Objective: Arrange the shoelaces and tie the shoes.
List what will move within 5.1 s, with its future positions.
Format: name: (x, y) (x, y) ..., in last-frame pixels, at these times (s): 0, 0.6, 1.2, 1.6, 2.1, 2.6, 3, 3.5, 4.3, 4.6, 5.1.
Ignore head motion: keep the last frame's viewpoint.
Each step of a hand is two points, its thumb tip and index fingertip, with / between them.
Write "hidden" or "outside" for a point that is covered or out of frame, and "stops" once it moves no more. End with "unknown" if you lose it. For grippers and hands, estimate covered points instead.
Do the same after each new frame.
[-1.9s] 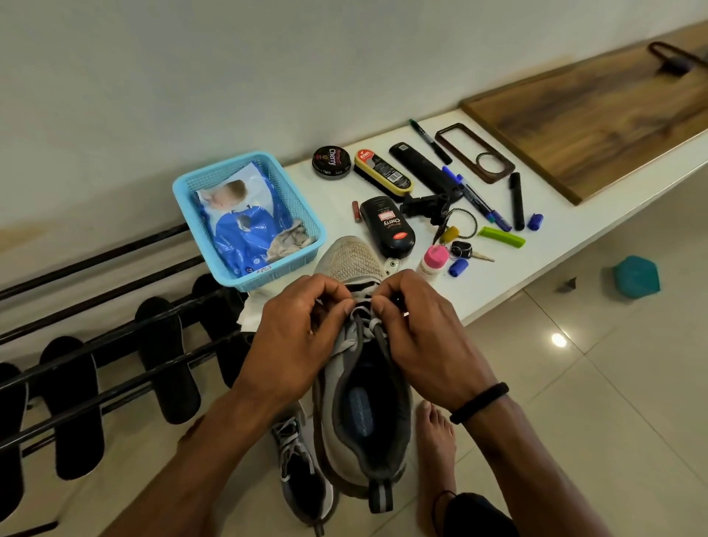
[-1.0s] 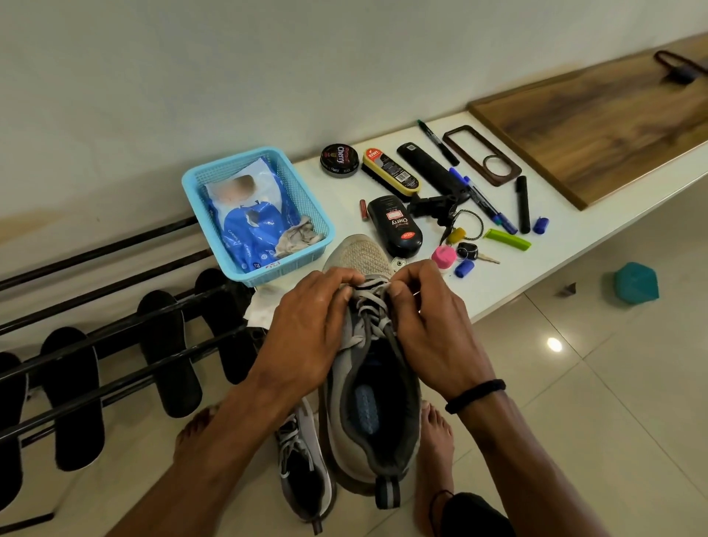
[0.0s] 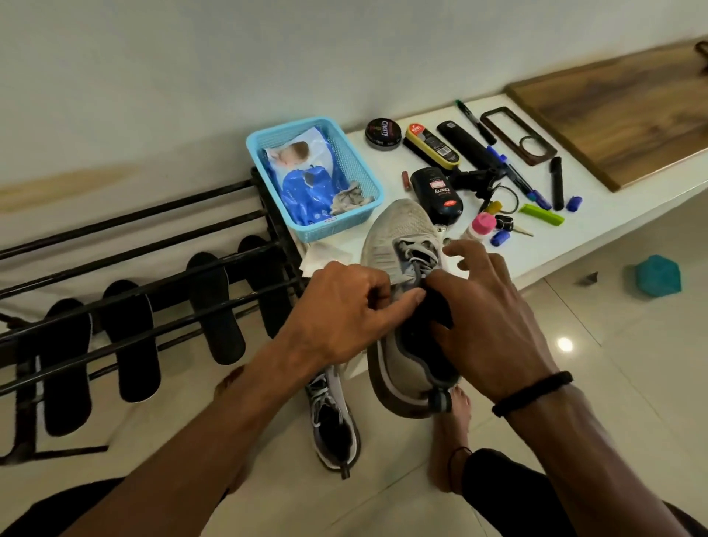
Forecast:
grey sneaker with laces: (409, 308) (413, 299) (426, 293) (431, 292) (456, 315) (515, 416) (563, 483) (538, 489) (462, 337) (447, 318) (443, 316)
left hand: (421, 295)/(381, 316) (427, 291)/(391, 305) (413, 263)/(415, 266) (412, 262)/(414, 260) (396, 86)/(418, 103) unknown
right hand: (424, 318)/(421, 292) (437, 276)/(453, 255) (477, 264)/(477, 252) (496, 261)/(499, 249) (606, 127)/(630, 118) (620, 76)/(622, 66) (617, 70)/(627, 75) (615, 165)/(566, 151) (537, 370)/(517, 341) (527, 306)/(539, 295) (472, 366)/(450, 336)

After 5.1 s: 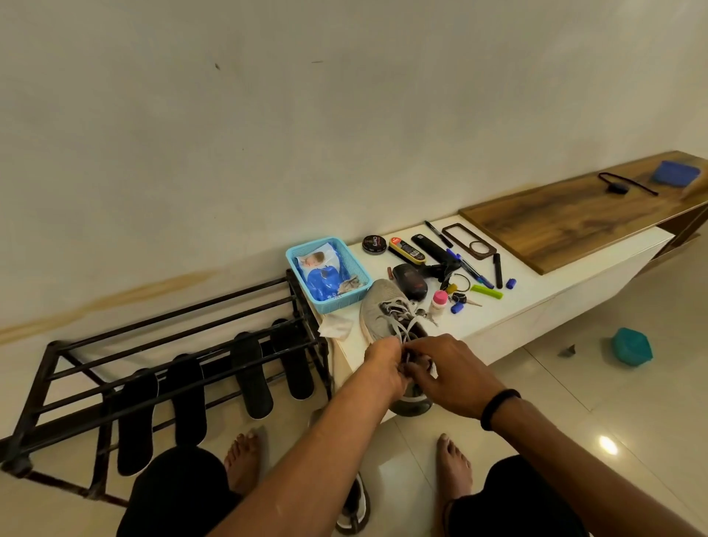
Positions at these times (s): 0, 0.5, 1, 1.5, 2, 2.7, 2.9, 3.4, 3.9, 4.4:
grey sneaker with laces: (397, 339) (397, 346) (396, 347) (397, 347) (395, 344) (389, 378) (355, 419) (285, 508) (289, 509) (285, 477)
left hand: (403, 348)/(412, 342) (387, 316)/(377, 312) (398, 335)/(404, 329) (396, 356)/(398, 342) (432, 381)/(421, 365) (399, 404)/(403, 396) (359, 460)/(373, 441) outside/(291, 517) (294, 534)/(291, 530) (300, 527)/(295, 506)
right hand: (408, 358)/(399, 347) (400, 346)/(404, 339) (396, 344)/(399, 342) (403, 340)/(408, 337) (408, 324)/(418, 293) (413, 368)/(400, 367) (375, 416)/(366, 410) (290, 509)/(289, 503) (297, 525)/(290, 507) (292, 529)/(296, 513)

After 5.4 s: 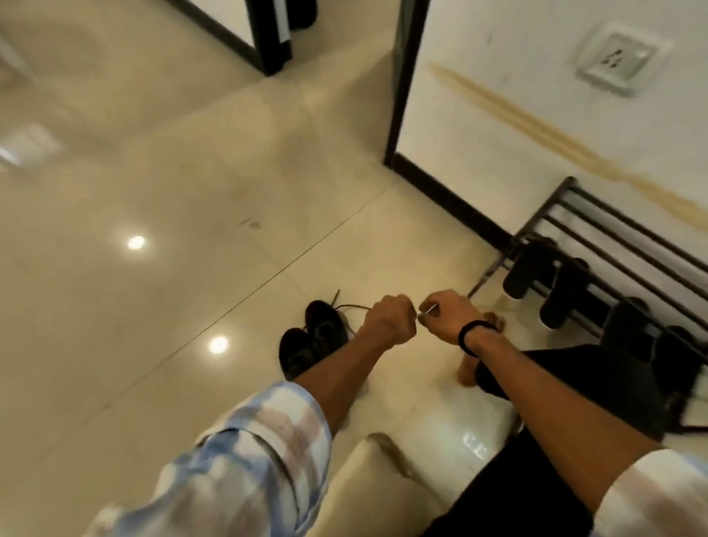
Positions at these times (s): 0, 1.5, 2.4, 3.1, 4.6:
black lace-up shoe: (327, 332) (541, 336) outside outside outside
left hand: (411, 320)/(407, 319) (608, 345)/(586, 319) outside outside outside
right hand: (418, 318)/(419, 315) (582, 272)/(571, 304) outside outside outside

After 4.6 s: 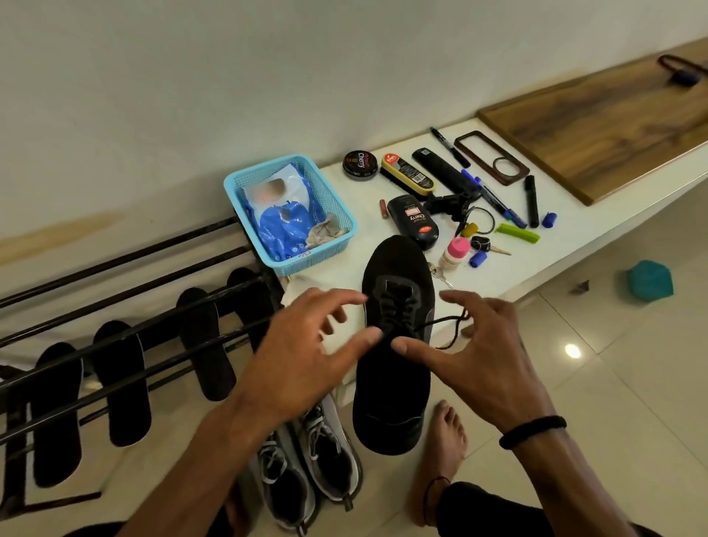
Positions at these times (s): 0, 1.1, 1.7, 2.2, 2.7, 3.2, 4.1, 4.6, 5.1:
black lace-up shoe: (394, 343) (396, 341) (400, 341) (397, 342) (393, 341) (391, 342) (384, 340) (381, 331) (392, 329)
left hand: (381, 332)/(369, 296) (388, 321)/(398, 319) (381, 309)/(388, 313) (385, 318)/(390, 316) (380, 302)/(382, 308) (382, 300)/(385, 304) (383, 321)/(366, 292) (372, 315)/(354, 303) (392, 337)/(376, 313)
right hand: (400, 352)/(437, 293) (415, 330)/(402, 325) (419, 311)/(405, 306) (409, 319)/(394, 313) (418, 306)/(412, 307) (417, 309)/(406, 305) (392, 334)/(391, 317) (381, 336)/(385, 322) (396, 344)/(400, 329)

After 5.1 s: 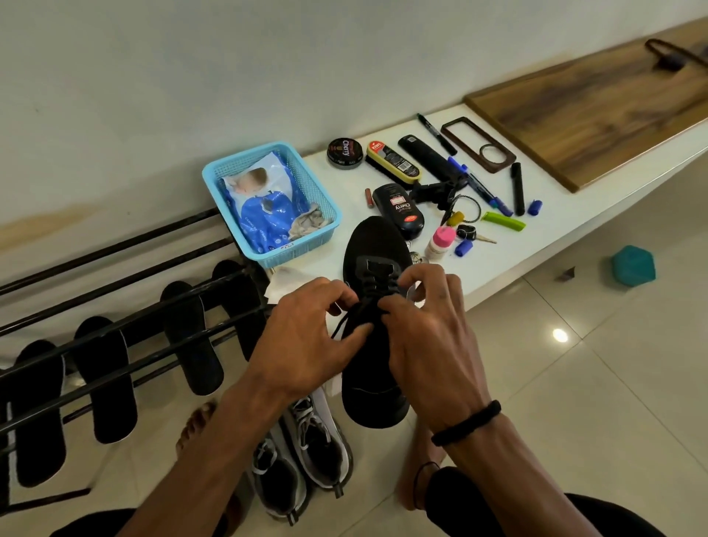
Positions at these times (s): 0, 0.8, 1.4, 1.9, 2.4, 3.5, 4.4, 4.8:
black lace-up shoe: (375, 321) (378, 314) (377, 313) (383, 328) (419, 446) (394, 410) (402, 386) (393, 355)
left hand: (375, 329)/(359, 305) (383, 308)/(352, 309) (343, 281)/(349, 281) (327, 221)/(340, 224) unknown
right hand: (379, 336)/(384, 320) (384, 304)/(402, 309) (429, 300)/(433, 290) (507, 223)/(511, 205) unknown

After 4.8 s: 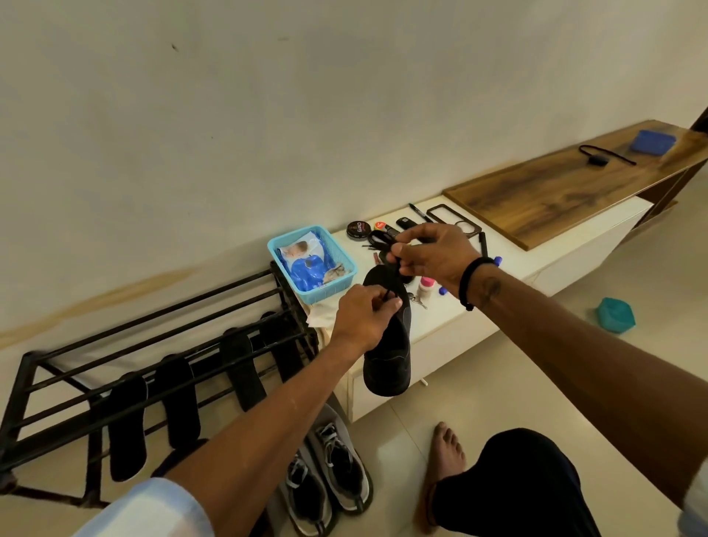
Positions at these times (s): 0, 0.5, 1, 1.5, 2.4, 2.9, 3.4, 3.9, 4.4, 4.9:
left hand: (399, 294)/(391, 295) (389, 284)/(385, 280) (384, 289)/(384, 290) (395, 308)/(390, 304) (394, 321)/(389, 313) (395, 320)/(391, 311) (395, 315)/(393, 304) (396, 316)/(391, 309) (393, 314)/(389, 310) (399, 328)/(387, 303)
right hand: (396, 250)/(399, 245) (392, 313)/(382, 294) (395, 322)/(394, 312) (409, 326)/(403, 316) (382, 342)/(384, 347) (377, 342)/(405, 299) (392, 313)/(402, 280) (387, 327)/(392, 332) (387, 338)/(395, 343) (399, 374)/(399, 347)

